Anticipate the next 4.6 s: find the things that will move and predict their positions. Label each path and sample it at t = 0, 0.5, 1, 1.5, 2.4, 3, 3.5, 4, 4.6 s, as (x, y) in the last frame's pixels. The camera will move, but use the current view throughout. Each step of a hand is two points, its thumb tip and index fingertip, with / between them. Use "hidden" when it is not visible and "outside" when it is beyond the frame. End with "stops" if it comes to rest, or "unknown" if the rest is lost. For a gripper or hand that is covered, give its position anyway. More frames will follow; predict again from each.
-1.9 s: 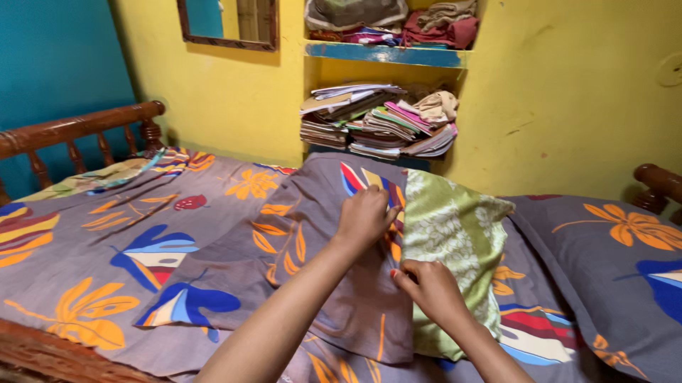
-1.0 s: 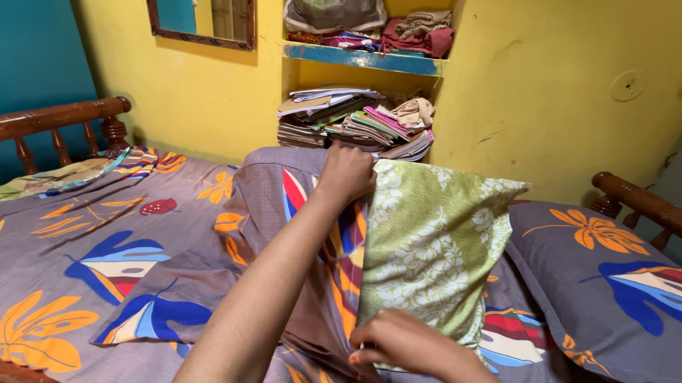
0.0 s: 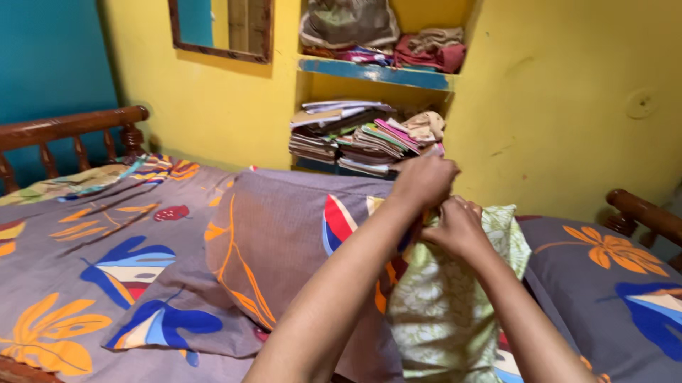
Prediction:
purple floral pillowcase: (293, 255) (311, 273) (295, 259) (315, 282) (321, 279) (332, 259) (339, 259) (332, 257) (333, 258)
green floral pillow: (448, 287) (459, 300) (459, 299) (458, 313) (481, 282) hidden hidden hidden hidden
left hand: (453, 180)/(448, 180) (394, 183)/(369, 193) (384, 177)/(370, 190) (403, 190)/(381, 169) (315, 192)/(303, 167) (137, 211)/(144, 208) (223, 241)/(224, 207) (164, 124)/(162, 123) (162, 116)/(160, 121)
right hand: (419, 234)/(439, 212) (429, 230)/(442, 211) (473, 198)/(462, 205) (463, 206)/(472, 212) (377, 232)/(392, 197) (390, 228)/(408, 202) (394, 230)/(413, 208) stops

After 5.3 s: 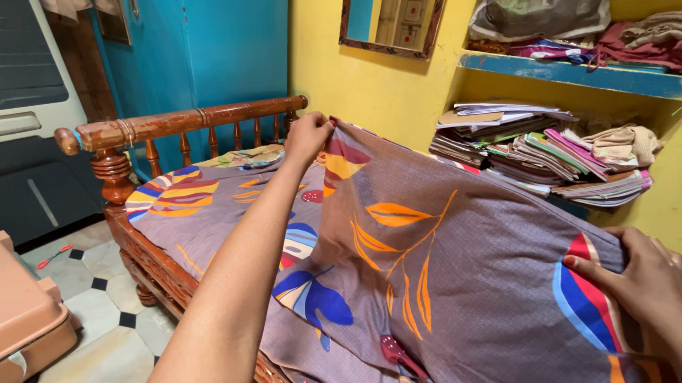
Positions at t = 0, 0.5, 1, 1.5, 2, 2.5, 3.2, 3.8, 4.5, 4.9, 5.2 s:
purple floral pillowcase: (480, 277) (480, 278) (475, 279) (479, 282) (480, 283) (479, 284) (466, 308) (465, 302) (454, 292) (455, 289) (447, 283)
left hand: (332, 123)/(326, 128) (331, 123)/(324, 129) (325, 113)/(324, 123) (338, 116)/(336, 127) (325, 135)/(326, 140) (328, 191)/(332, 178) (510, 231)/(498, 190) (475, 198)/(458, 189) (645, 294)/(632, 260) outside outside
right hand: (566, 264)/(604, 241) (570, 267)/(609, 239) (567, 269)/(607, 239) (566, 271)/(607, 239) (568, 268)/(608, 241) (574, 261)/(615, 244) (541, 261)/(587, 240) outside outside outside outside

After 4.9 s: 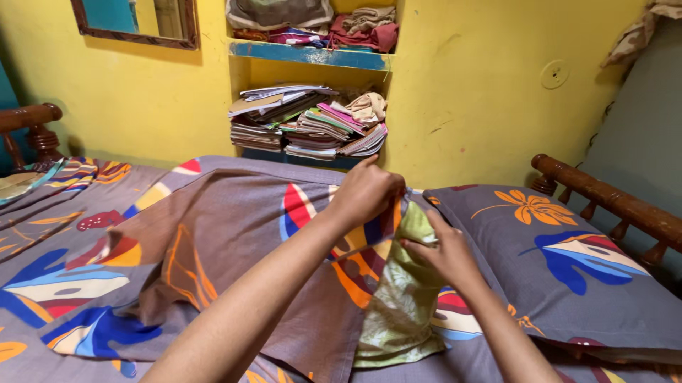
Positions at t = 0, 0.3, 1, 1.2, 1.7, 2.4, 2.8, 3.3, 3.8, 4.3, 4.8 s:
purple floral pillowcase: (245, 250) (238, 247) (259, 249) (261, 249) (261, 246) (297, 249) (294, 250) (284, 248) (282, 249) (265, 255) (295, 245)
green floral pillow: (403, 289) (396, 288) (410, 288) (403, 293) (398, 300) (412, 308) (412, 308) (412, 308) (416, 306) (401, 298) (406, 258)
left hand: (389, 191)/(396, 191) (392, 185)/(393, 184) (400, 199)/(398, 195) (402, 194)/(397, 193) (400, 192)/(394, 191) (237, 185)/(224, 155) (170, 173)/(163, 165) (138, 156)/(123, 118) (274, 196)/(270, 159) (231, 165)/(231, 162) (291, 271)/(298, 251)
right hand: (404, 243)/(420, 216) (396, 237)/(411, 209) (448, 219)/(459, 219) (412, 216)/(423, 225) (408, 215)/(418, 214) (440, 231)/(443, 236) (447, 230)/(447, 240) (439, 227)/(440, 236) (434, 233)/(445, 239) (401, 208)/(405, 188) (375, 281)/(383, 258)

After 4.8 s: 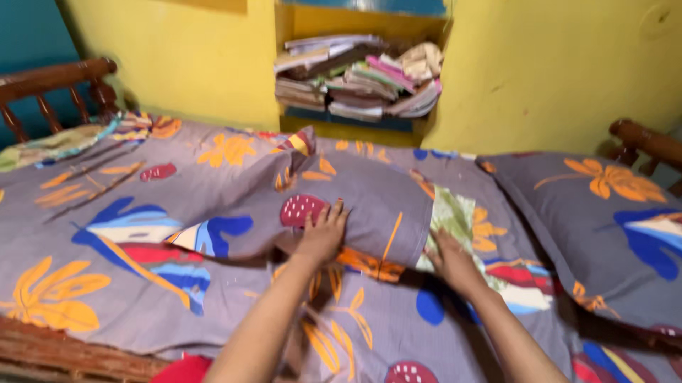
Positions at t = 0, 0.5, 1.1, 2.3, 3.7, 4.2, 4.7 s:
purple floral pillowcase: (341, 207) (322, 217) (321, 219) (331, 222) (332, 226) (332, 221) (329, 227)
green floral pillow: (453, 229) (441, 238) (438, 244) (444, 241) (443, 241) (450, 244) (452, 237)
left hand: (336, 233)/(344, 214) (374, 270)/(377, 256) (388, 298)/(393, 293) (430, 250)/(432, 234) (413, 245)/(405, 222) (408, 277)/(400, 249) (407, 286)/(400, 257)
right hand: (424, 248)/(433, 226) (416, 289)/(452, 254) (443, 291)/(454, 286) (452, 292)/(453, 286) (442, 302)/(452, 287) (467, 282)/(466, 269) (400, 246)/(403, 221)

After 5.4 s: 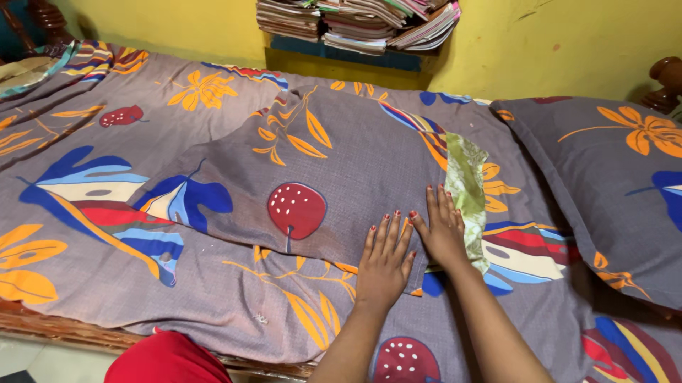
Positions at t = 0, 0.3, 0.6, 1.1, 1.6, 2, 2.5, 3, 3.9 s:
green floral pillow: (467, 197) (467, 197) (467, 197) (467, 197) (462, 183) (462, 184) (469, 193) (468, 207) (470, 222)
left hand: (413, 253)/(408, 221) (415, 253)/(411, 218) (391, 197)/(376, 158) (376, 200)/(357, 165) (376, 201)/(358, 165) (375, 203)/(357, 168) (371, 221)/(355, 188) (406, 192)/(404, 189) (419, 209)/(415, 208)
right hand: (412, 216)/(430, 187) (414, 219)/(434, 192) (413, 221)/(435, 193) (413, 222)/(435, 194) (425, 198)/(449, 173) (418, 218)/(437, 189) (416, 236)/(435, 201) (416, 248)/(427, 214) (421, 269)/(426, 233)

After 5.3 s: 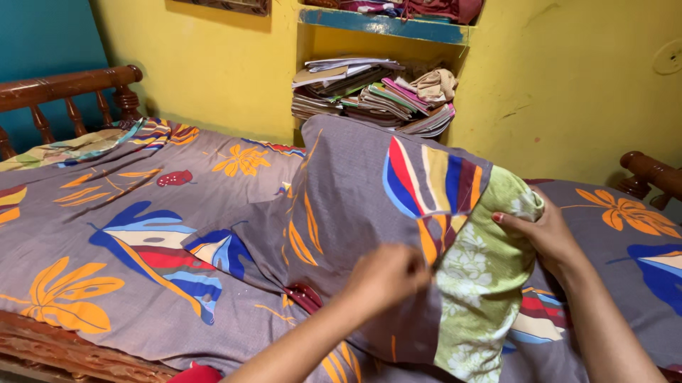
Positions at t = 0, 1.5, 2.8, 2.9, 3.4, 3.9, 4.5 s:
purple floral pillowcase: (346, 229) (337, 221) (355, 244) (347, 238) (351, 189) (313, 251) (306, 256)
green floral pillow: (485, 277) (475, 283) (490, 302) (489, 305) (509, 246) (422, 259) (420, 263)
left hand: (427, 276)/(419, 272) (502, 152)/(491, 145) (406, 141)/(377, 131) (371, 152)/(351, 129) (280, 99)/(284, 69) (242, 297)/(255, 287) (241, 302)/(244, 299)
right hand: (498, 218)/(502, 192) (476, 206)/(472, 181) (459, 236)/(475, 188) (462, 240)/(467, 187) (449, 153)/(462, 122) (388, 324)/(384, 317) (380, 338)/(384, 325)

